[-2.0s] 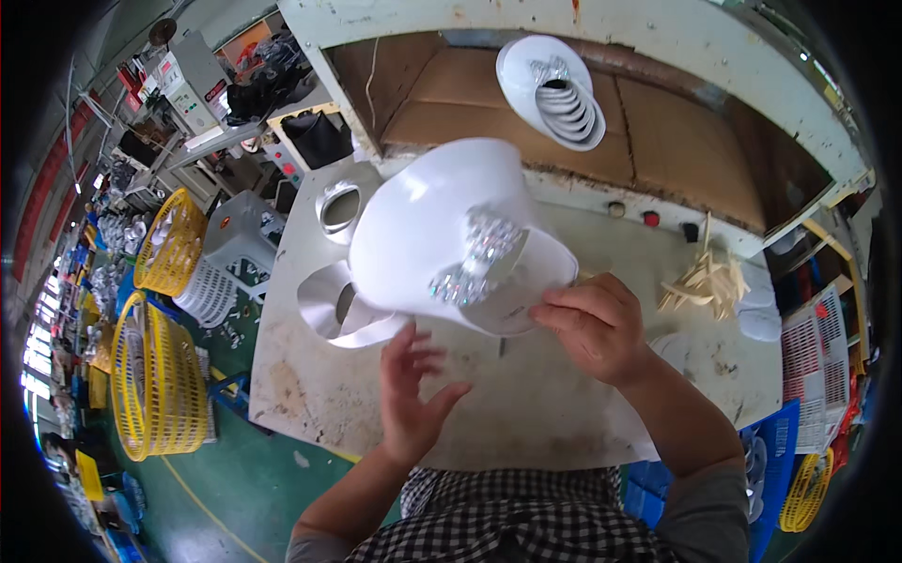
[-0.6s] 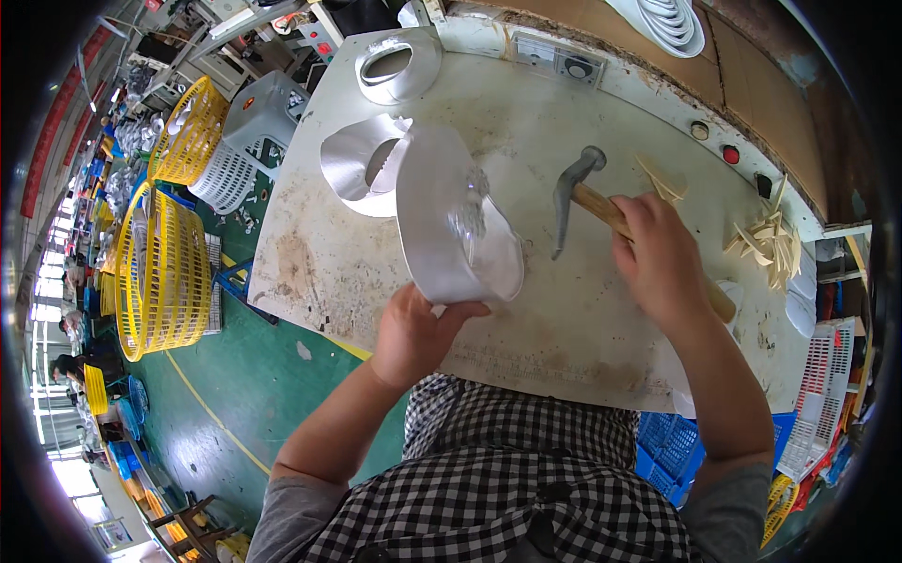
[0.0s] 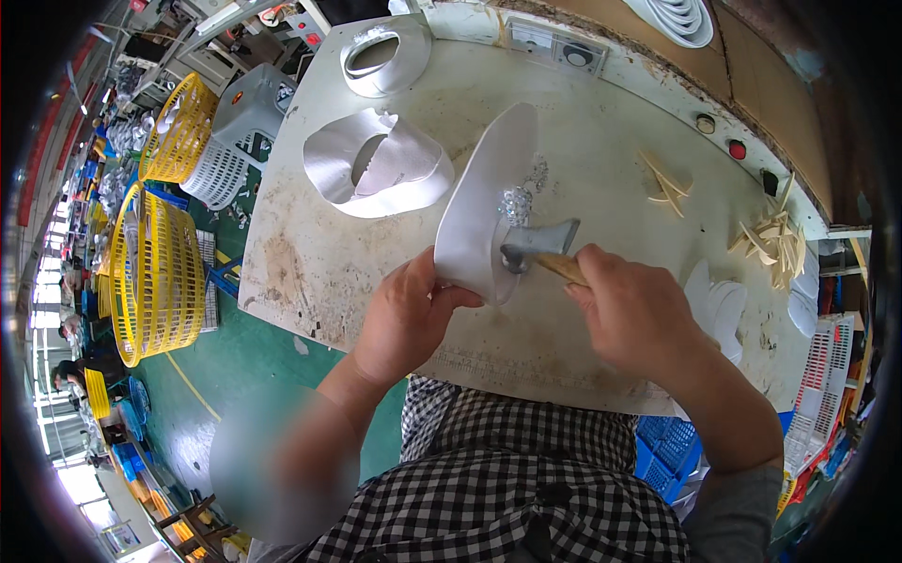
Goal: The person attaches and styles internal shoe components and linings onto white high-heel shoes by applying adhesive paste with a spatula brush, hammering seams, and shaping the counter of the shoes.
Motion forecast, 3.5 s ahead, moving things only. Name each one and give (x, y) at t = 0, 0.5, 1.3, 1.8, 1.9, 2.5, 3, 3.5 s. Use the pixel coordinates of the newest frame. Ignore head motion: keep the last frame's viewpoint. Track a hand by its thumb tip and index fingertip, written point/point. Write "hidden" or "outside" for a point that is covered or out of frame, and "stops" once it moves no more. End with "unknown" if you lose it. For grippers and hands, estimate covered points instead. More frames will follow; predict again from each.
white shoe upper with rhinestone bow: (489, 204) (501, 253) (460, 353) (461, 353) (452, 363) (425, 325) (428, 277) outside
wooden-handled hammer: (571, 269) (581, 325) (552, 365) (565, 360) (572, 378) (609, 326) (623, 304) (623, 304)
left hand: (462, 292)/(456, 273) (462, 323)/(455, 303) (441, 372)/(454, 347) (446, 374)/(454, 357) (445, 374)/(454, 358) (431, 358)/(438, 342) (451, 354)/(464, 342) (454, 341)/(452, 335)
right hand: (577, 296)/(592, 284) (571, 330)/(587, 318) (563, 373)/(562, 358) (574, 373)/(574, 355) (565, 383)/(565, 367) (606, 332)/(612, 311) (551, 346)/(545, 306) (693, 65)/(692, 40)

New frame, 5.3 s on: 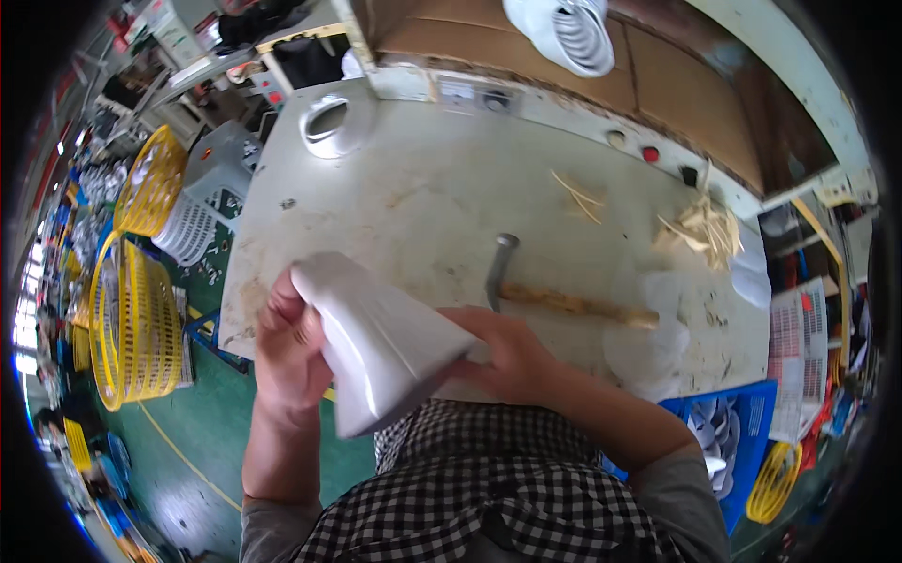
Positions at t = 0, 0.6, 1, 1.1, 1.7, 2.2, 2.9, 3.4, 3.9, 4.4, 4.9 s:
wooden-handled hammer: (554, 300) (554, 300) (554, 300) (587, 308) (551, 281) (526, 236) stops
white satin shoe upper with loose lining: (378, 342) (398, 245) (399, 245) (399, 245) (399, 245) (399, 245) (399, 245) (399, 245) (399, 245) (406, 274) (409, 273)
white half-moon stiffener sheet: hidden hidden hidden hidden (637, 350) (657, 354) (608, 338) (619, 385) (541, 369) (503, 238) (424, 330)
left hand: (332, 316)/(343, 278) (428, 336)/(425, 303) (555, 329)/(582, 303) (557, 323)/(585, 299) (577, 306)/(606, 275) (639, 363)/(634, 348) (605, 314)/(606, 284) (593, 414)/(609, 414) (519, 386)/(522, 360) (437, 386)/(428, 326) (420, 370)/(391, 334)
right hand: (446, 362)/(438, 310) (545, 306)/(557, 269) (635, 342)/(656, 311) (636, 343)/(653, 311) (639, 374)/(656, 350) (618, 380)/(665, 325) (646, 358)/(653, 345) (649, 342)/(643, 334) (542, 385)/(539, 343) (534, 237)/(529, 232) (449, 318)/(449, 300)

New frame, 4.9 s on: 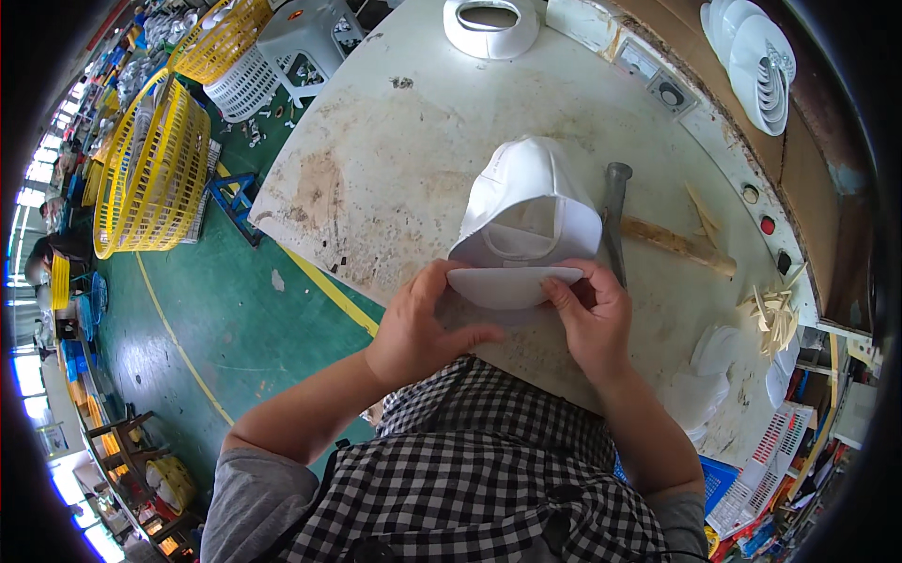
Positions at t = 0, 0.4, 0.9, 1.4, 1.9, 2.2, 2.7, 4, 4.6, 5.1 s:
white satin shoe upper with loose lining: (526, 218) (522, 220) (522, 221) (521, 222) (521, 221) (518, 223) (516, 215) (534, 237) (511, 240) (511, 240)
thin tan curved strips: (703, 218) (703, 218) (703, 218) (703, 218) (703, 218) (703, 218) (703, 218) (713, 199) (701, 284) (684, 344)
left hand: (485, 328)/(469, 276) (478, 281)/(458, 247) (477, 285)/(467, 263) (454, 276)/(449, 244) (511, 358)/(522, 315) (514, 351)/(523, 315) (527, 320)/(539, 284) (513, 215)/(520, 169) (666, 281)/(666, 272) (664, 347)/(674, 323)
right hand: (544, 285)/(550, 264) (537, 284)/(545, 266) (540, 286)/(547, 270) (537, 288)/(547, 270) (538, 283)/(547, 265) (571, 285)/(572, 259) (569, 270)/(592, 246) (708, 208)/(717, 195) (708, 285)/(706, 255) (680, 343)/(693, 301)

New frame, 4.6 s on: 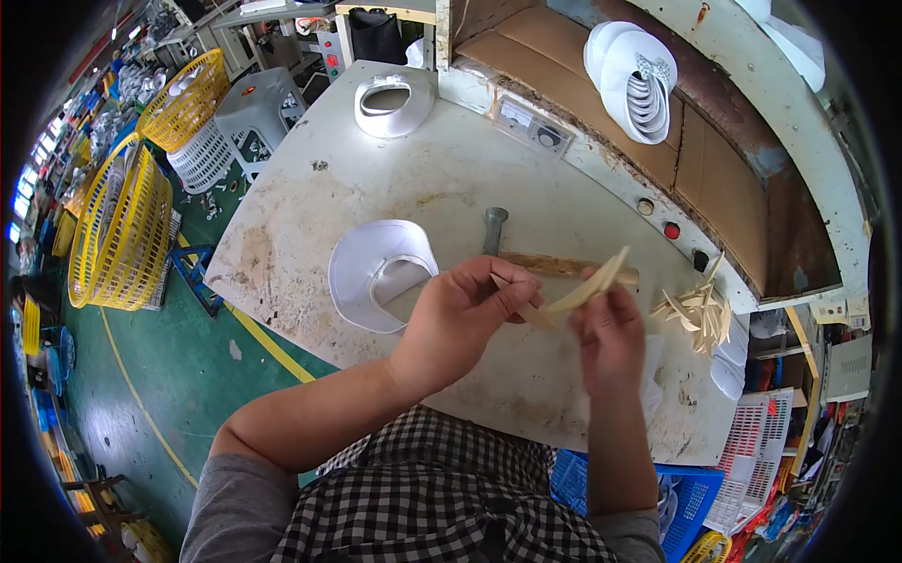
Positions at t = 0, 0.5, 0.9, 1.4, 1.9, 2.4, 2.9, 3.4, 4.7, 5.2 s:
white satin shoe upper with loose lining: (385, 276) (385, 276) (363, 230) (423, 289) (426, 284) (427, 299) (431, 302) (431, 304) (443, 306) (435, 301)
thin tan curved strips: (575, 294) (564, 351) (559, 319) (474, 318) (384, 314) (379, 329) (385, 328) hidden (408, 320) (402, 319)
left hand: (528, 295)/(532, 289) (541, 354)/(547, 331) (405, 344)/(414, 316) (384, 378)/(395, 350) (379, 391)/(389, 359) (380, 396)/(392, 360) (381, 397)/(385, 368) (383, 401)/(386, 372) (400, 388)/(399, 360) (403, 384)/(400, 352)
right hand: (595, 296)/(592, 270) (569, 352)/(576, 312) (564, 335)/(558, 318) (412, 337)/(398, 321) (419, 316)/(414, 306) (419, 333)/(419, 322) (418, 335)/(423, 327) (417, 324)/(421, 320) (442, 364)/(434, 336) (442, 344)/(438, 317)

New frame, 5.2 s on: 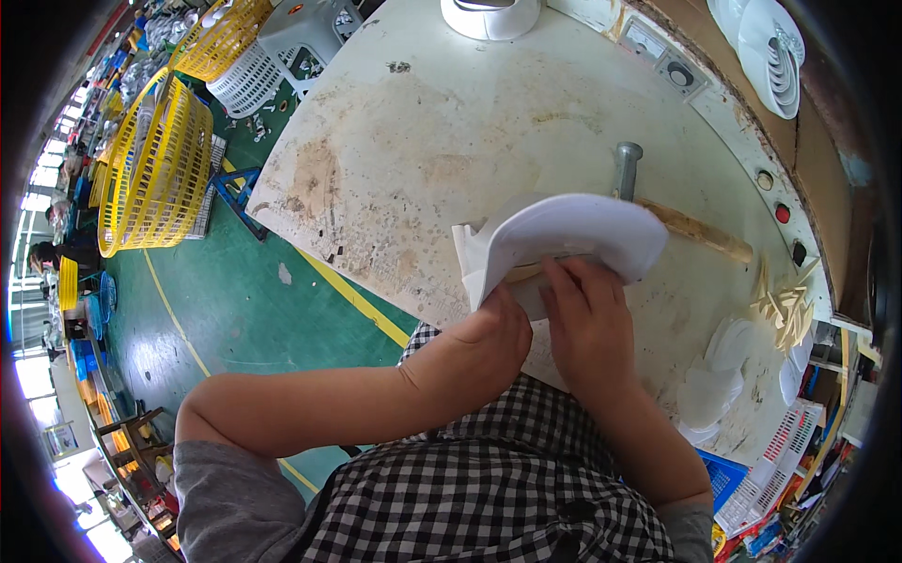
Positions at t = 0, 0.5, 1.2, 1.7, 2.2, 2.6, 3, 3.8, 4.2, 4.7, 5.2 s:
white satin shoe upper with loose lining: (561, 251) (563, 253) (562, 240) (499, 258) (505, 254) (501, 253) (520, 247) (621, 245) (619, 240) (600, 220) (595, 245)
left hand: (499, 344)/(500, 304) (497, 351)/(495, 313) (505, 346)/(507, 309) (454, 363)/(469, 335) (461, 357)/(477, 330) (461, 361)/(476, 333) (462, 356)/(480, 333) (607, 208)/(594, 220) (602, 165)/(595, 189) (552, 299)/(537, 266) (564, 317)/(538, 276)
right hand: (551, 300)/(553, 267) (543, 278)/(549, 266) (539, 327)/(534, 275) (493, 308)/(494, 286) (500, 293)/(493, 269) (495, 300)/(491, 281) (497, 325)/(481, 284) (617, 301)/(610, 245) (587, 325)/(595, 262) (590, 300)/(601, 239) (583, 330)/(590, 265)

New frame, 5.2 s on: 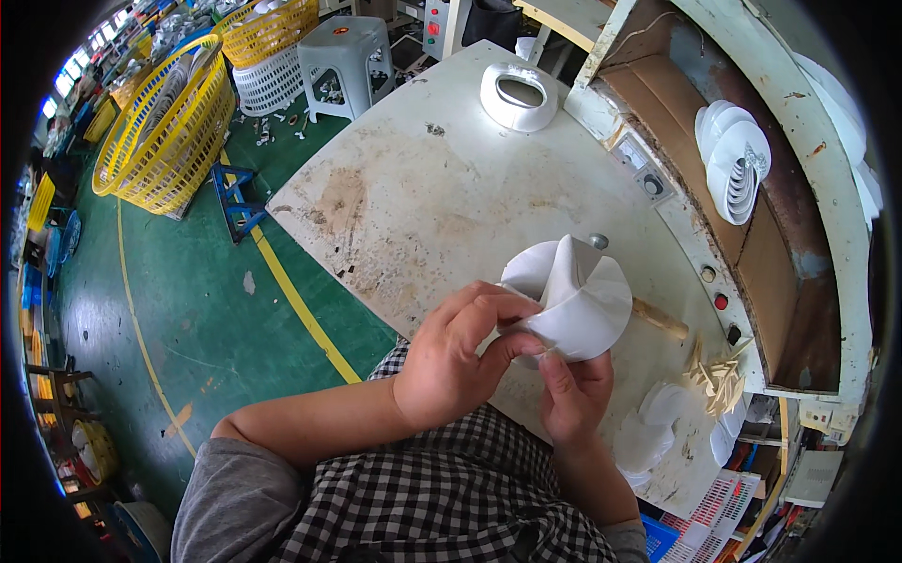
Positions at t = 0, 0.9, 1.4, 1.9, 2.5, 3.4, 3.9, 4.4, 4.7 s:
white satin shoe upper with loose lining: (567, 298) (546, 293) (510, 276) (516, 312) (559, 296) (538, 324) (534, 324) (521, 320) (518, 319)
left hand: (537, 347)/(526, 313) (505, 346)/(507, 331) (420, 252)/(457, 257) (408, 250)/(444, 275) (509, 307)/(516, 306) (497, 361)/(515, 331) (494, 353)/(507, 334) (488, 352)/(489, 335) (494, 349)/(488, 334)
right hand: (549, 359)/(559, 314) (512, 357)/(538, 298) (463, 327)/(462, 302) (451, 357)/(444, 328) (505, 352)/(517, 342) (521, 377)/(524, 350) (508, 387)/(519, 344) (498, 386)/(505, 344) (499, 379)/(505, 343)

